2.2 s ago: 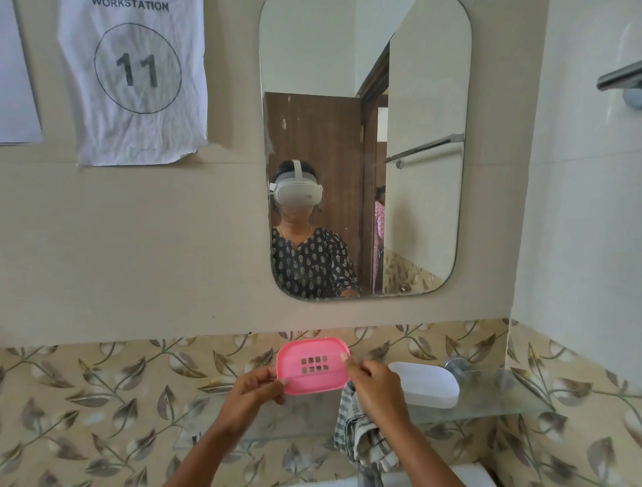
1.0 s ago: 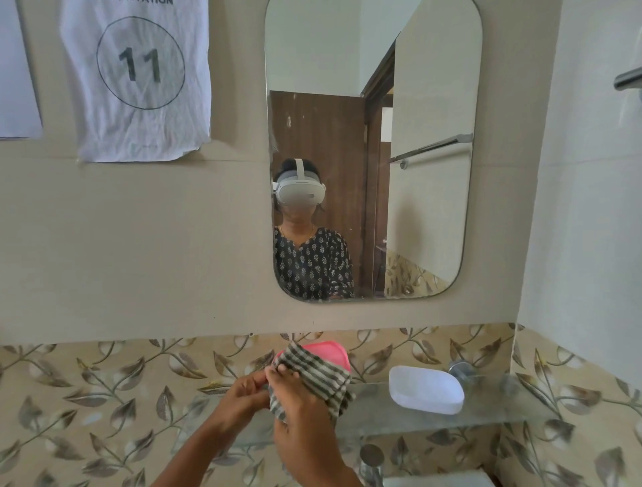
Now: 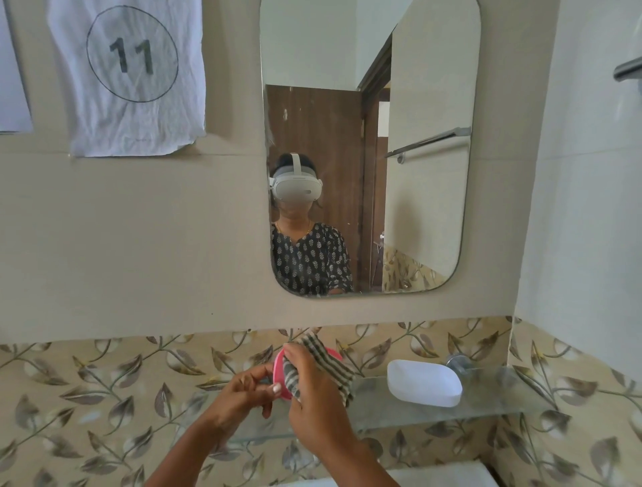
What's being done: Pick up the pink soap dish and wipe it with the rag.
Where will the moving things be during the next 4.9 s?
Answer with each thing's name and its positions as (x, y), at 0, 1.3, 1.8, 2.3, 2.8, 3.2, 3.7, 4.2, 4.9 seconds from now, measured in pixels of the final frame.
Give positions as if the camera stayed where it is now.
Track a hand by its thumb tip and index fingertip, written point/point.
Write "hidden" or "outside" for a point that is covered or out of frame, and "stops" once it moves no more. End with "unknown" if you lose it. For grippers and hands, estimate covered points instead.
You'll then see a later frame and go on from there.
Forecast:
pink soap dish: (282, 372) (306, 354) (307, 352) (303, 360) (298, 367) (297, 359) (290, 366) (309, 351) (294, 371)
checkered rag: (323, 370) (292, 386) (289, 384) (289, 390) (323, 375) (286, 382) (306, 358) (271, 379) (321, 391)
left hand: (286, 391)/(289, 380) (283, 390)/(289, 380) (285, 396)/(287, 381) (275, 384)/(281, 387) (268, 384)/(269, 392) (265, 378)/(273, 386) (276, 402)/(280, 385) (274, 401)/(280, 391) (272, 388)/(276, 375)
right hand: (295, 386)/(284, 339) (302, 389)/(278, 360) (294, 386)/(274, 366) (304, 400)/(272, 390) (338, 386)/(320, 373) (288, 420)/(275, 391) (316, 379)/(306, 343) (277, 384)/(262, 359) (331, 367)/(321, 341)

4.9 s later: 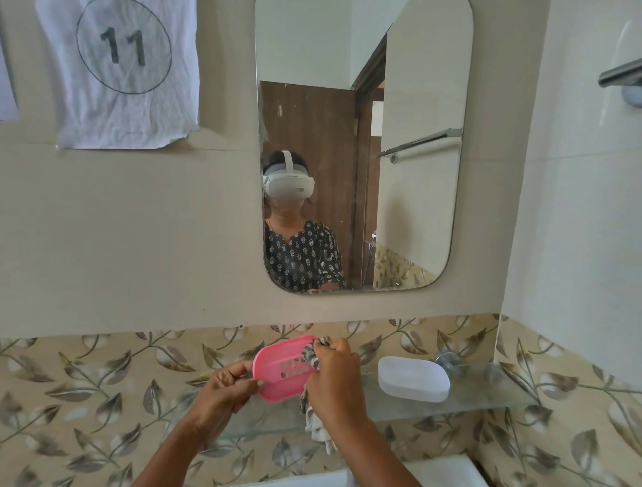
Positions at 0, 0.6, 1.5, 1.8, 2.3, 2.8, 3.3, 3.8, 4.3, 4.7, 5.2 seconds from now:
pink soap dish: (286, 367) (285, 359) (286, 357) (286, 359) (297, 352) (285, 368) (303, 348) (282, 349) (286, 360) (287, 360) (287, 354)
checkered rag: (312, 387) (304, 409) (315, 392) (315, 393) (274, 382) (307, 374) (272, 381) (289, 388) (317, 377) (323, 366) (305, 416)
left hand: (264, 384)/(267, 371) (264, 386)/(268, 362) (261, 380)/(265, 365) (264, 387)/(269, 370) (267, 387)/(270, 374) (267, 388)/(269, 373) (266, 395)/(271, 382) (268, 400)/(272, 379) (261, 388)/(269, 378) (263, 390)/(270, 377) (275, 387)/(272, 377)
right hand: (323, 363)/(313, 337) (315, 378)/(304, 366) (325, 367)/(313, 347) (322, 343)/(315, 333) (282, 386)/(264, 355) (312, 361)/(297, 337) (270, 388)/(259, 350) (300, 400)/(280, 364) (336, 380)/(315, 355) (336, 371)/(322, 348) (315, 385)/(302, 364)

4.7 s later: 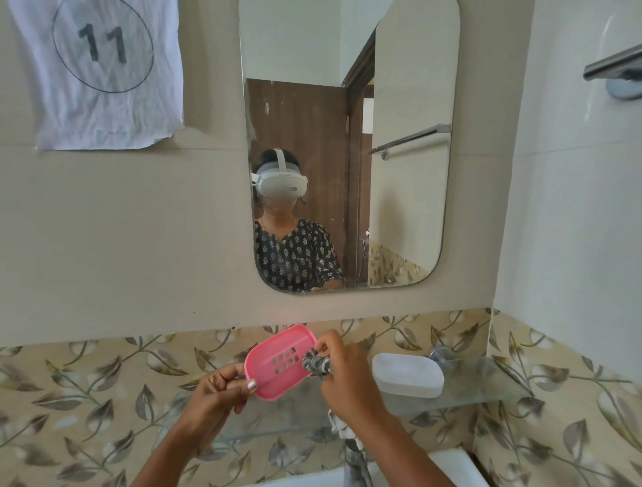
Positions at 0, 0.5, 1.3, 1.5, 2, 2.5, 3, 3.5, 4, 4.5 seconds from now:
pink soap dish: (281, 360) (280, 355) (297, 373) (295, 376) (299, 378) (295, 390) (303, 388) stops
checkered rag: (317, 365) (299, 417) (342, 435) (346, 436) (373, 426) (329, 419) (328, 422) (288, 432) (318, 440) (310, 440)
left hand: (256, 392)/(264, 379) (269, 389)/(266, 379) (286, 418)/(277, 363) (289, 414)/(278, 364) (298, 419)/(279, 369) (297, 417)/(276, 365) (280, 416)/(284, 376) (283, 407)/(282, 368) (285, 412)/(286, 371) (287, 411)/(286, 370)
right hand: (330, 370)/(315, 347) (309, 385)/(296, 364) (341, 399)/(311, 369) (343, 404)/(312, 373) (358, 375)/(354, 339) (338, 418)/(322, 380) (318, 424)/(322, 395) (288, 417)/(286, 389) (320, 417)/(323, 389) (319, 413)/(320, 385)

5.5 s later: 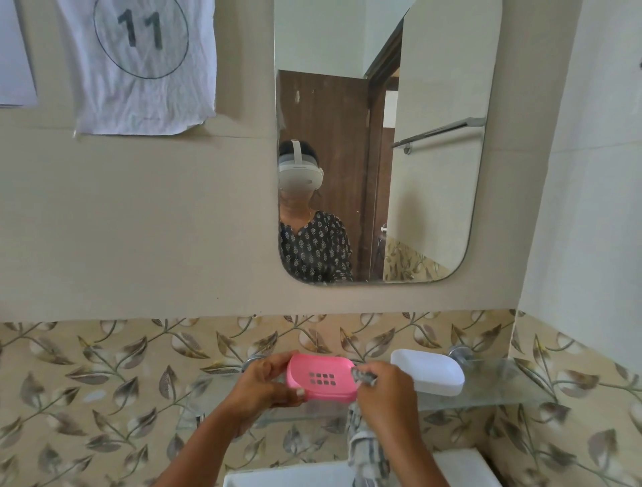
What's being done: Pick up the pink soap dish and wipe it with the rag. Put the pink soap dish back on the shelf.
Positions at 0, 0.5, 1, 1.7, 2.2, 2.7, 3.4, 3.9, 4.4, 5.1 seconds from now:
pink soap dish: (322, 377) (300, 379) (297, 382) (317, 379) (306, 376) (313, 378) (298, 374) (310, 376) stops
checkered rag: (364, 437) (331, 412) (327, 416) (356, 416) (347, 427) (348, 422) (333, 413) (353, 384) (366, 393) (389, 375)
left hand: (307, 403)/(306, 359) (301, 407)/(309, 357) (302, 406)/(309, 360) (300, 410)/(306, 358) (308, 404)/(306, 356) (310, 408)/(306, 357) (308, 411)/(305, 356) (316, 403)/(299, 360) (323, 356)/(306, 344) (348, 323)/(345, 327)
right hand: (366, 380)/(354, 369) (312, 363)/(304, 349) (310, 368)/(301, 355) (345, 365)/(350, 349) (323, 373)/(316, 361) (330, 368)/(335, 351) (311, 373)/(314, 357) (339, 351)/(336, 332) (344, 356)/(342, 339) (388, 343)/(393, 339)

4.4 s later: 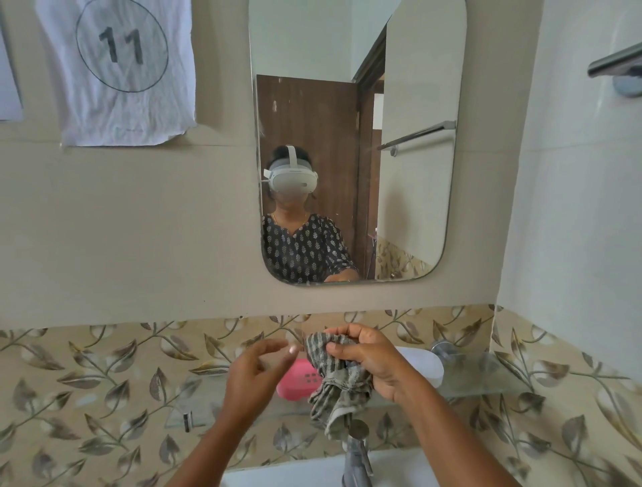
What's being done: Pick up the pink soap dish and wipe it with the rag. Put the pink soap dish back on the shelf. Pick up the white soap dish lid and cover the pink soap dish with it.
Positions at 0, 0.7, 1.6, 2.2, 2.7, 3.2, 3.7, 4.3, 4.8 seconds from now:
checkered rag: (338, 385) (356, 366) outside outside outside outside hidden hidden hidden
white soap dish lid: (418, 365) (418, 365) (418, 365) (418, 365) (418, 365) (418, 365) (418, 365) (407, 356) (360, 332)
left hand: (304, 352)/(289, 342) (326, 320)/(323, 324) outside outside outside (459, 390)/(462, 384) (371, 342)/(362, 346) (371, 351)/(372, 357) (331, 322)/(325, 328)
right hand: (324, 352)/(323, 336) (364, 338)/(370, 334) outside outside unknown

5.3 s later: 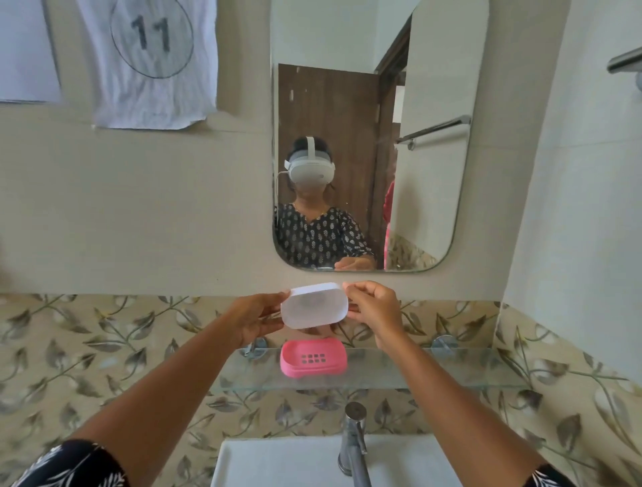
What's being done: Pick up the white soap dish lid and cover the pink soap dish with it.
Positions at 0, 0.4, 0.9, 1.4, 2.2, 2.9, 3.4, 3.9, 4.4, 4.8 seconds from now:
white soap dish lid: (314, 305) (312, 307) (314, 323) (314, 336) (315, 347) stops
left hand: (291, 297)/(287, 302) (289, 308)/(290, 307) (293, 339)/(295, 316) (293, 353)/(294, 325) (296, 364)/(297, 334) (296, 364)/(297, 335) (295, 364)/(297, 335) (296, 366)/(297, 336) (298, 368)/(297, 339) (293, 371)/(295, 339)
right hand: (345, 285)/(346, 289) (333, 296)/(344, 295) (331, 339)/(337, 311) (333, 351)/(331, 319) (335, 366)/(333, 330) (339, 370)/(329, 337) (337, 371)/(330, 339) stops

